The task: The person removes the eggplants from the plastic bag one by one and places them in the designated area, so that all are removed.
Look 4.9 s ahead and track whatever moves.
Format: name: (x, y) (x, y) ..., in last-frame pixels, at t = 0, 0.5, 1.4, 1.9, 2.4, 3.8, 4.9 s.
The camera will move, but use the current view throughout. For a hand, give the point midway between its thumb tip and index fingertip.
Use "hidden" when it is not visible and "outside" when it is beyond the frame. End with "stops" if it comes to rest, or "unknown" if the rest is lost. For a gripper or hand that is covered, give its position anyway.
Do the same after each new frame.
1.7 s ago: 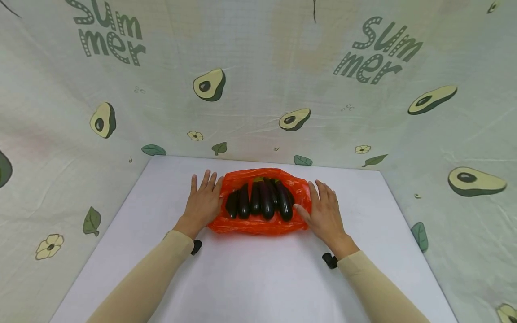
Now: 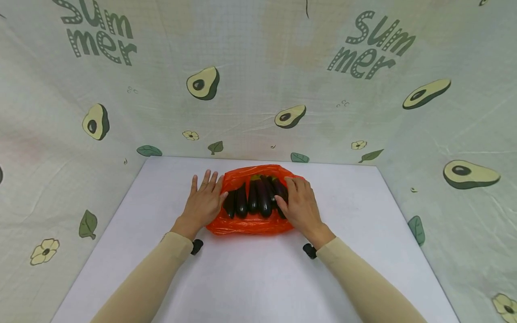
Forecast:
dark purple eggplant: (280, 194) (277, 190) (277, 192) (276, 191) (275, 191) (309, 186) (330, 188)
right hand: (282, 189) (268, 188) (277, 189) (277, 191) (274, 189) (312, 177) (335, 181)

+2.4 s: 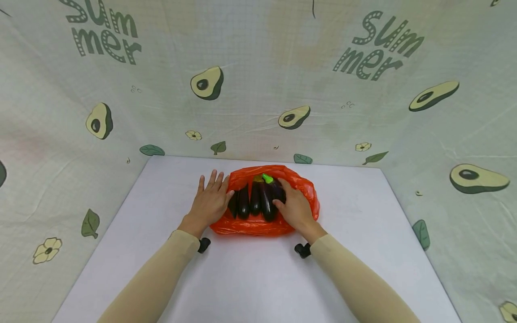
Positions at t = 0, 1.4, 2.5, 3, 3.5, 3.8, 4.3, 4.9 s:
dark purple eggplant: (278, 193) (313, 187) (335, 190) (332, 193) (332, 191) (330, 193) (328, 194) (326, 193)
right hand: (277, 190) (316, 179) (339, 183) (335, 186) (335, 186) (333, 186) (330, 188) (328, 188)

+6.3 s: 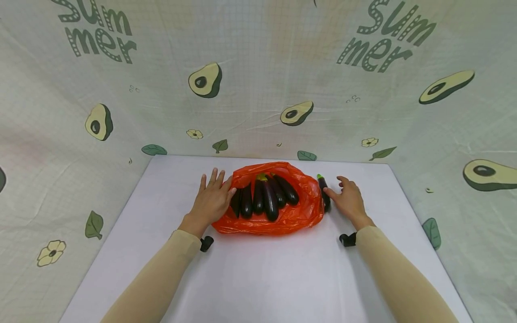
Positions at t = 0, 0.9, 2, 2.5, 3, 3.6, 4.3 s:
dark purple eggplant: (270, 198) (270, 198) (268, 196) (267, 197) (271, 197) (279, 194) (299, 187)
right hand: (336, 184) (317, 175) (265, 191) (266, 194) (271, 192) (280, 189) (302, 180)

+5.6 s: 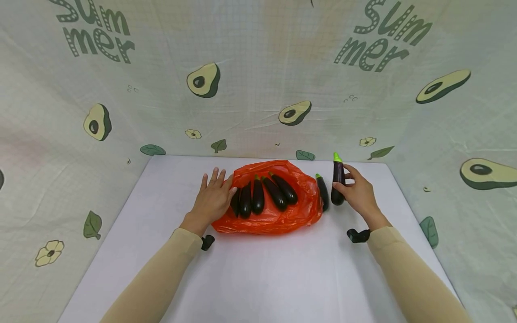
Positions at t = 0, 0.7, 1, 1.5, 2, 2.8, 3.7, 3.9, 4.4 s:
dark purple eggplant: (338, 180) (336, 188) (334, 189) (333, 189) (331, 190) stops
right hand: (343, 173) (342, 182) (341, 183) (339, 185) (340, 184) (334, 172) (279, 180) (273, 185) (272, 193)

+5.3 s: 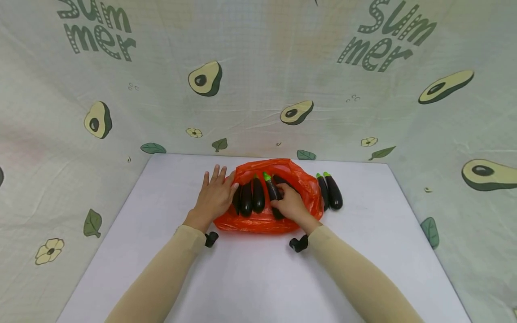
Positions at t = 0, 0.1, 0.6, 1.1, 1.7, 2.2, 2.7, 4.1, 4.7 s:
dark purple eggplant: (274, 196) (275, 194) (282, 188) (293, 182) (310, 177) (324, 176) (336, 176) (353, 185) (349, 188)
right hand: (275, 194) (277, 193) (284, 186) (296, 179) (316, 173) (330, 171) (343, 171) (360, 179) (355, 184)

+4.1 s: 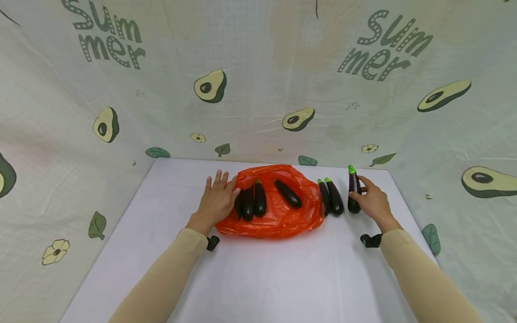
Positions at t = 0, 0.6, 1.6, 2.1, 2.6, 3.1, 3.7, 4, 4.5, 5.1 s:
dark purple eggplant: (354, 190) (349, 194) (347, 198) stops
dark purple eggplant: (288, 194) (288, 194) (288, 194) (288, 194) (288, 194) (288, 194) (286, 192) (284, 193) (278, 200) (277, 197)
right hand: (360, 185) (356, 190) (353, 193) (353, 193) (342, 183) (305, 176) (285, 191) (284, 194) (279, 201) (279, 195)

